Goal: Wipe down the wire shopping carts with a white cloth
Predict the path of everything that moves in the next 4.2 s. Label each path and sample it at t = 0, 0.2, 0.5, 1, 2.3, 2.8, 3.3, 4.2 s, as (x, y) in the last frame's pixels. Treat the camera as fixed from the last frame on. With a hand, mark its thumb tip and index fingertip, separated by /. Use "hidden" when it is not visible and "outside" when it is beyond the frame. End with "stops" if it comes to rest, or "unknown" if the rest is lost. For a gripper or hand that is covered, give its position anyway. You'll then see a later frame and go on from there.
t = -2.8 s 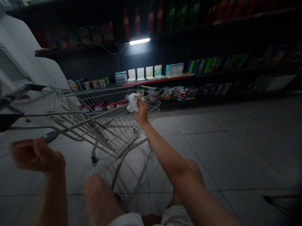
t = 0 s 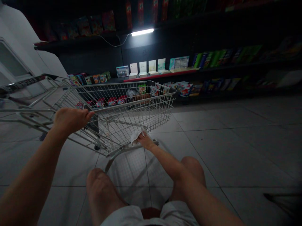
white cloth: hidden (131, 136) (119, 123) (128, 101) hidden (182, 105) (173, 112) (151, 127)
wire shopping cart: (111, 116) (110, 117) (110, 117) (108, 119) stops
left hand: (94, 114)/(83, 117) (94, 114)/(83, 118) (92, 115)/(82, 119) (90, 118)/(78, 122) (122, 113)/(114, 117) (125, 112)/(115, 117) stops

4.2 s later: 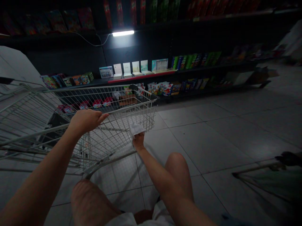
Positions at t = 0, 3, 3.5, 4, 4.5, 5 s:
white cloth: (137, 128) (103, 152) (89, 148) (68, 142) (70, 155) (59, 156)
wire shopping cart: (85, 126) (75, 129) (75, 129) (80, 130) (79, 129) (78, 132)
left hand: (108, 115)/(99, 119) (107, 113)/(101, 118) (105, 113)/(102, 118) (95, 110)/(97, 115) (54, 118)/(60, 131) (44, 108)/(63, 119)
right hand: (133, 136)/(130, 133) (100, 147)/(106, 146) unknown

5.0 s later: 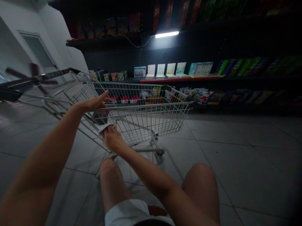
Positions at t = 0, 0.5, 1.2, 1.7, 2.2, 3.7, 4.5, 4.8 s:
white cloth: (105, 129) (134, 116) (175, 99) (184, 102) (171, 111) (157, 124) (165, 124) (171, 117)
wire shopping cart: (122, 114) (121, 112) (119, 111) (120, 110) hidden (118, 111) (114, 115) (112, 114)
left hand: (108, 90)/(112, 102) (112, 95)/(113, 103) (140, 98)/(138, 103) (138, 105)/(131, 109) unknown

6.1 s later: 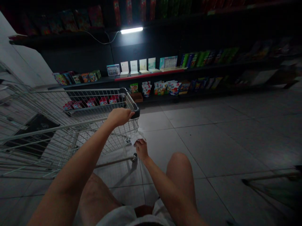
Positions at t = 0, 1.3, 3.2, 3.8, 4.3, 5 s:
white cloth: (138, 137) (143, 119) hidden (135, 143) (124, 156) (140, 157)
wire shopping cart: (68, 129) (62, 131) (60, 131) (62, 130) (66, 128) (66, 129)
left hand: (135, 113)/(128, 117) (130, 115)/(124, 119) (126, 141)/(115, 136) (126, 119)/(120, 127) (132, 123)/(125, 125) (127, 125)/(123, 125)
right hand: (137, 144)/(133, 143) (141, 124)/(141, 119) unknown

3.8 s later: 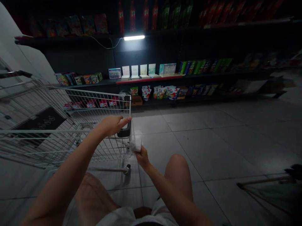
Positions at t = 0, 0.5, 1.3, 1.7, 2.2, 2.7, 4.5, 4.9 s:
white cloth: (136, 143) (125, 156) (140, 157) (137, 143) (131, 135) (123, 121) (115, 113) (117, 119)
wire shopping cart: (71, 127) (74, 125) (73, 126) (75, 124) (72, 122) (68, 123) (65, 124) (68, 126)
left hand: (131, 119)/(123, 127) (135, 123)/(128, 125) (130, 125)/(126, 125) (127, 126)/(124, 128) (120, 137)/(117, 134) (110, 144)/(113, 137) (110, 185)/(107, 166) (111, 153)/(108, 151)
right hand: (135, 149)/(131, 146) (126, 162)/(121, 161) (136, 161)/(133, 160) (132, 147)/(128, 142) (126, 140)/(127, 131) (122, 127)/(120, 121) (116, 117)/(114, 116) (117, 123)/(115, 123)

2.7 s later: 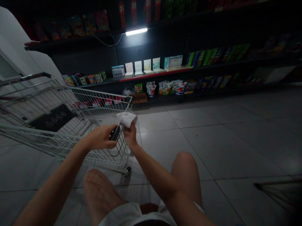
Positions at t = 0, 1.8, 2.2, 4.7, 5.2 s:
white cloth: (127, 119) (118, 112) (120, 117) hidden (146, 124)
wire shopping cart: (73, 124) (70, 124) (73, 126) (113, 116) (113, 113)
left hand: (114, 143)/(117, 136) (115, 183)/(111, 165) (115, 152)/(112, 150) (103, 136)/(93, 140) (133, 133)/(130, 127)
right hand: (126, 126)/(124, 120) (120, 115)/(117, 115) (120, 122)/(119, 122) unknown

